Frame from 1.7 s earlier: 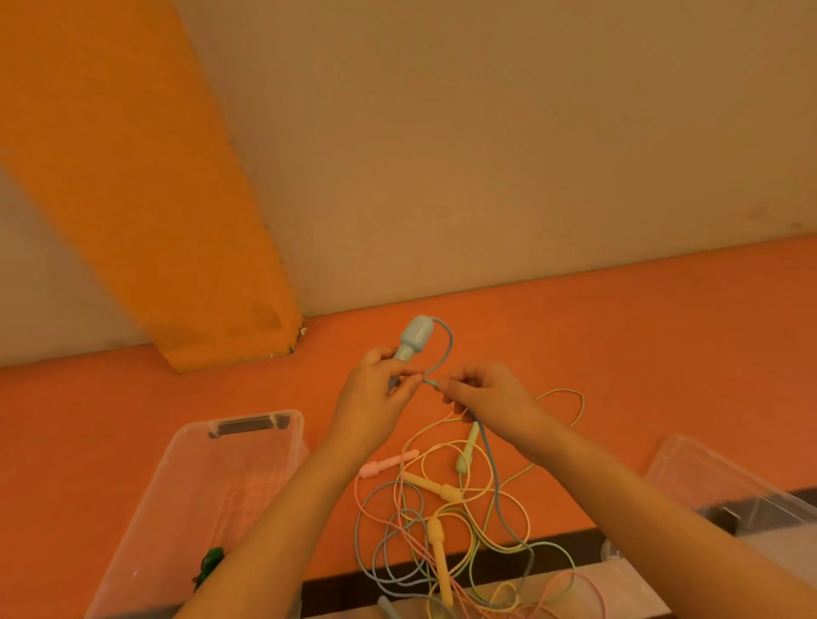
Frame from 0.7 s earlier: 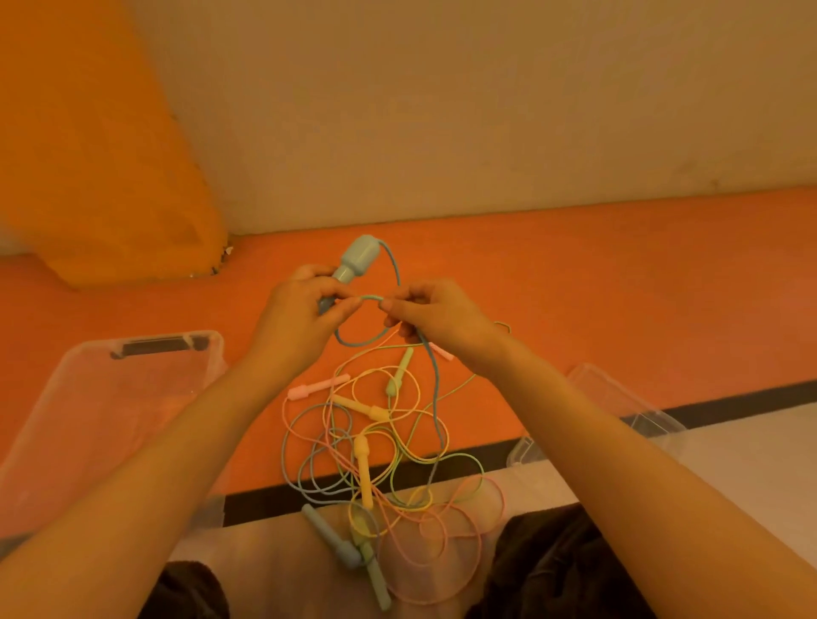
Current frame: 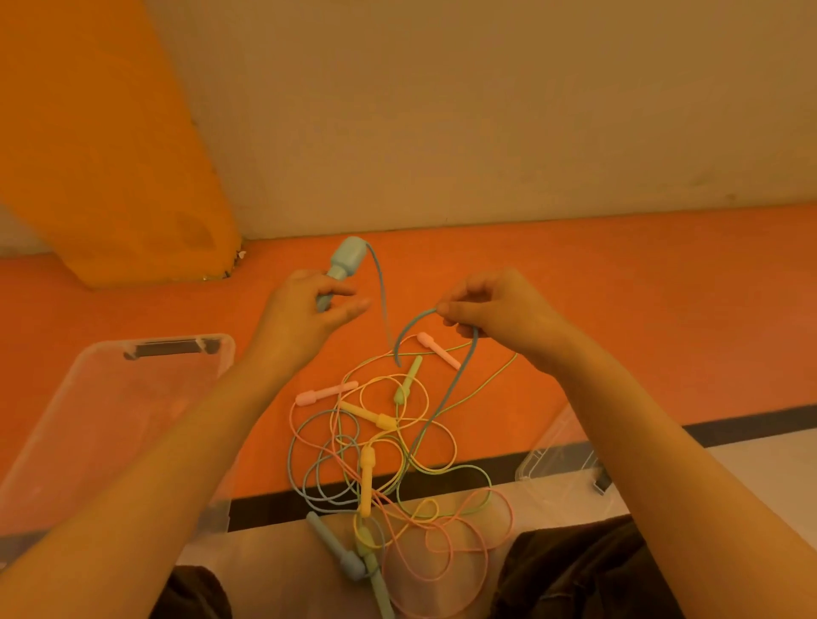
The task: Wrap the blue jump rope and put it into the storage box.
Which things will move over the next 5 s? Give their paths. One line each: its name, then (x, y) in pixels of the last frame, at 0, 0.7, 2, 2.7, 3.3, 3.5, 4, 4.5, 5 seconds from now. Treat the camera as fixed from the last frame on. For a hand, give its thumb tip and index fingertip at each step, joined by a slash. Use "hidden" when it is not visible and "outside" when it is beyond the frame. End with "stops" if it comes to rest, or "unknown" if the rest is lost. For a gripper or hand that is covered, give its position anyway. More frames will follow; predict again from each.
blue jump rope: (364, 281) (377, 285) (379, 280) (358, 278) (377, 290) (374, 290) (354, 266) (373, 280) (378, 279)
left hand: (365, 302)/(356, 290) (369, 292)/(370, 288) (377, 302)/(379, 293) (350, 294)/(351, 286) (379, 311)/(383, 296) (377, 309)/(379, 292) (354, 284)/(353, 274) (378, 304)/(379, 293) (378, 301)/(379, 288)
right hand: (439, 308)/(439, 313) (403, 365)/(399, 353) (397, 347)/(394, 336) (438, 301)/(436, 294) (390, 324)/(386, 316) (385, 336)/(380, 329) (393, 330)/(394, 319) (407, 300)/(398, 295) (392, 322)/(391, 308)

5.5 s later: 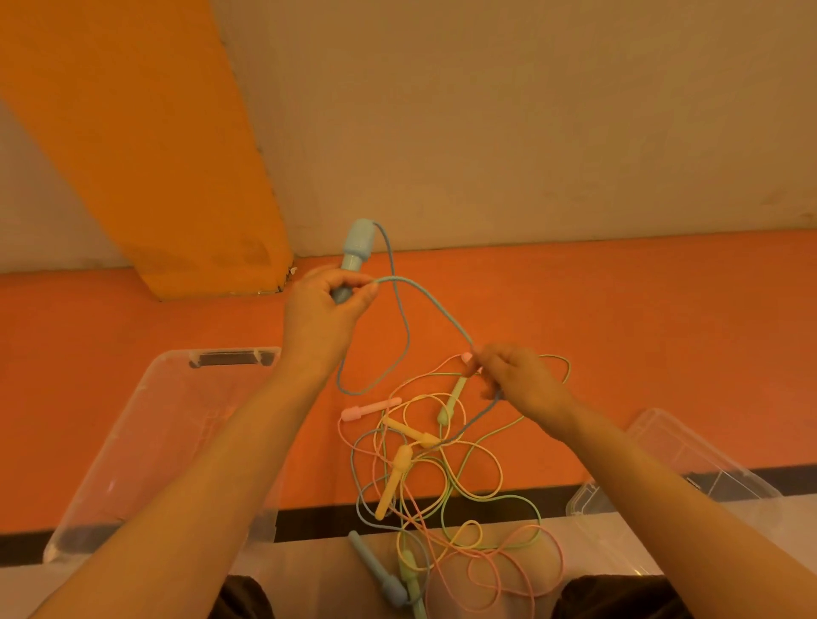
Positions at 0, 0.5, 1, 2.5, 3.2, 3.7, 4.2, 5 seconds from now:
blue jump rope: (379, 278) (433, 304) (443, 310) (425, 327) (381, 303) (429, 330) (387, 294) (414, 317)
left hand: (377, 284)/(378, 280) (434, 320)/(442, 307) (439, 341)/(455, 318) (419, 340)/(424, 331) (383, 313)/(382, 301) (430, 340)/(431, 342) (379, 302)/(383, 301) (411, 323)/(413, 324)
right hand: (470, 346)/(464, 377) (452, 315)/(443, 339) (456, 323)/(452, 344) (447, 377)/(442, 373) (457, 331)/(441, 344) (443, 336)/(431, 345) (470, 370)/(471, 366) (443, 367)/(443, 369)

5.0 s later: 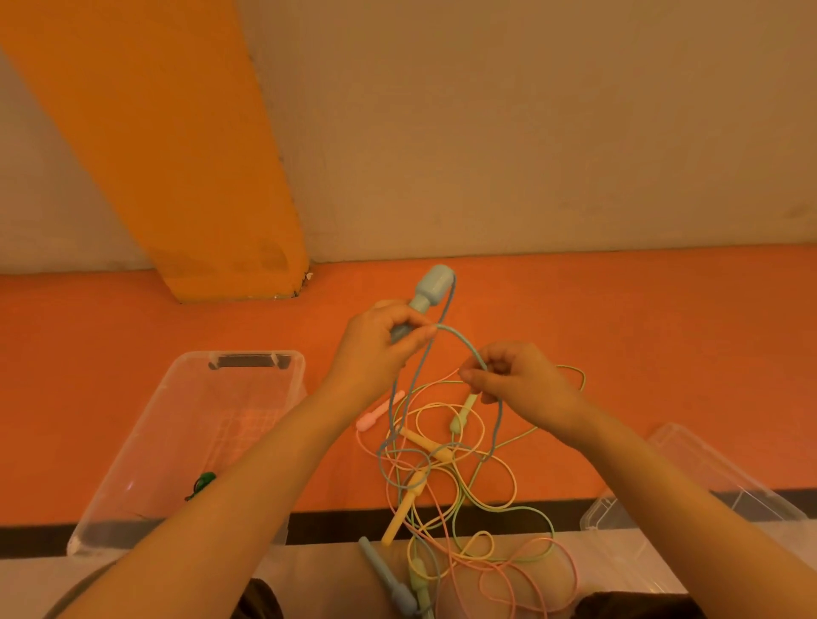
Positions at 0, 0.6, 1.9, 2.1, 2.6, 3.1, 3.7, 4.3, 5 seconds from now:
blue jump rope: (434, 324) (353, 282) (336, 265) (362, 301) (448, 339) (395, 282) (363, 273) (453, 339) (315, 259)
left hand: (431, 330)/(433, 331) (341, 280)/(340, 280) (324, 250)/(331, 251) (371, 279)/(373, 269) (442, 348)/(447, 337) (387, 282)/(390, 276) (364, 271)/(365, 263) (451, 348)/(448, 348) (299, 238)/(308, 242)
right hand: (461, 374)/(462, 376) (472, 369)/(466, 383) (469, 356)/(455, 380) (465, 345)/(455, 370) (462, 343)/(451, 367) (448, 376)/(441, 383) (462, 353)/(450, 378) (464, 343)/(450, 368) (489, 321)/(482, 350)

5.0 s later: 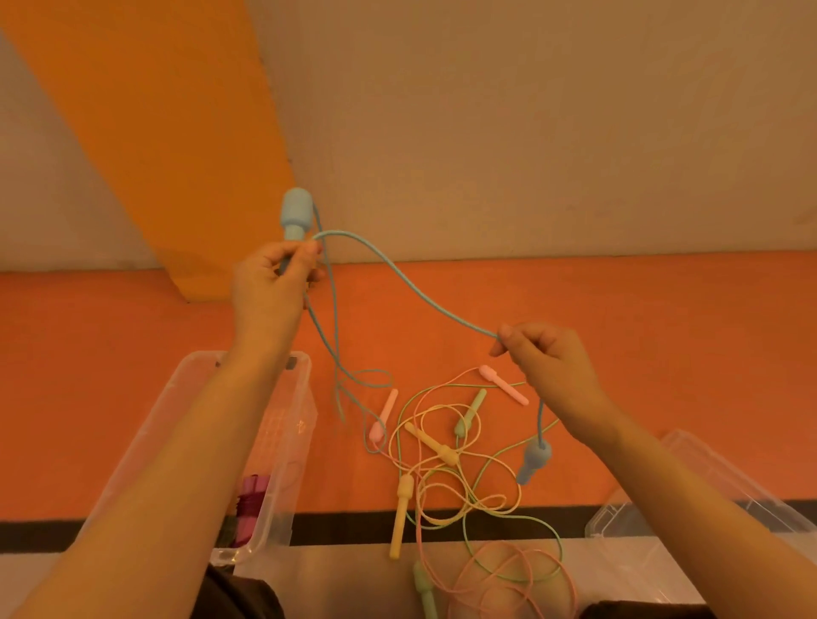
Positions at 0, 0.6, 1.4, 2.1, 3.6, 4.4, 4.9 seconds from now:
blue jump rope: (325, 262) (470, 327) (417, 307) (476, 355) (483, 359) (479, 352) (467, 336)
left hand: (310, 240)/(318, 245) (470, 341)/(481, 329) (406, 291)/(411, 305) (492, 375)/(476, 347) (473, 400)/(467, 353) (449, 376)/(434, 344) (436, 367)/(416, 333)
right hand: (498, 325)/(491, 354) (479, 307)/(470, 336) (480, 345)/(469, 361) (518, 287)/(499, 301) (483, 326)/(472, 339) (481, 322)/(479, 325) (468, 341)/(467, 346)

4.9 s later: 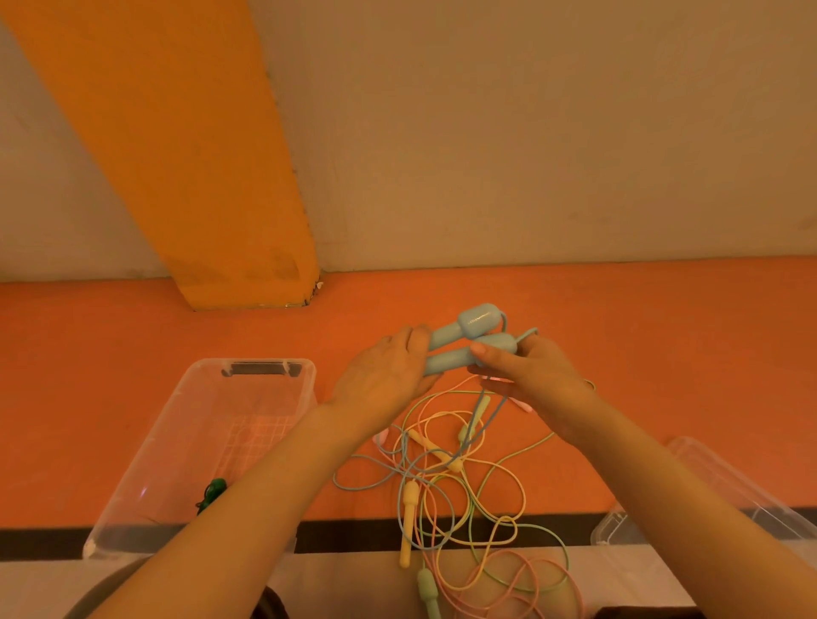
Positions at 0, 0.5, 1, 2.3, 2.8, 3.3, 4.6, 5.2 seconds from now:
blue jump rope: (470, 342) (470, 347) (473, 366) (438, 332) (435, 315) (438, 313) (421, 295) (433, 301)
left hand: (440, 373)/(420, 340) (441, 366)/(425, 326) (443, 385)/(431, 349) (418, 354)/(402, 310) (421, 341)/(395, 309) (426, 339)/(397, 324) (428, 314)/(400, 321) (440, 320)/(417, 327)
right hand: (470, 347)/(470, 352) (478, 370)/(522, 362) (476, 399)/(469, 327) (506, 366)/(495, 361) (477, 379)/(470, 375) (480, 369)/(467, 365) (411, 405)/(398, 407) (395, 401)/(385, 417)

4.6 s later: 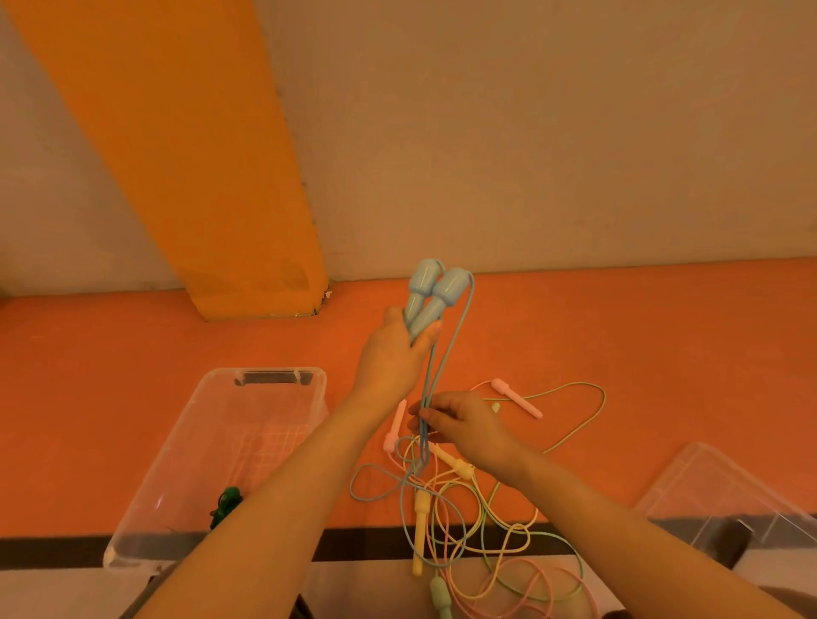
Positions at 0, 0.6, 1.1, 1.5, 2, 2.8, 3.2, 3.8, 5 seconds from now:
blue jump rope: (430, 304) (443, 309) (455, 315) (445, 311) (420, 312) (422, 321) (419, 320) (432, 326) (465, 399)
left hand: (438, 322)/(411, 329) (450, 328)/(427, 335) (458, 337)/(438, 334) (446, 332)/(430, 329) (424, 333)/(402, 332) (418, 346)/(401, 337) (417, 346)/(397, 336) (425, 355)/(414, 340) (442, 416)/(450, 381)
right hand: (423, 411)/(410, 413) (407, 408)/(398, 424) (411, 417)/(401, 428) (430, 417)/(428, 430) (473, 410)/(481, 429) (490, 395)/(506, 416) (498, 364)/(502, 383) (497, 345)/(514, 365) (501, 327)/(502, 348)

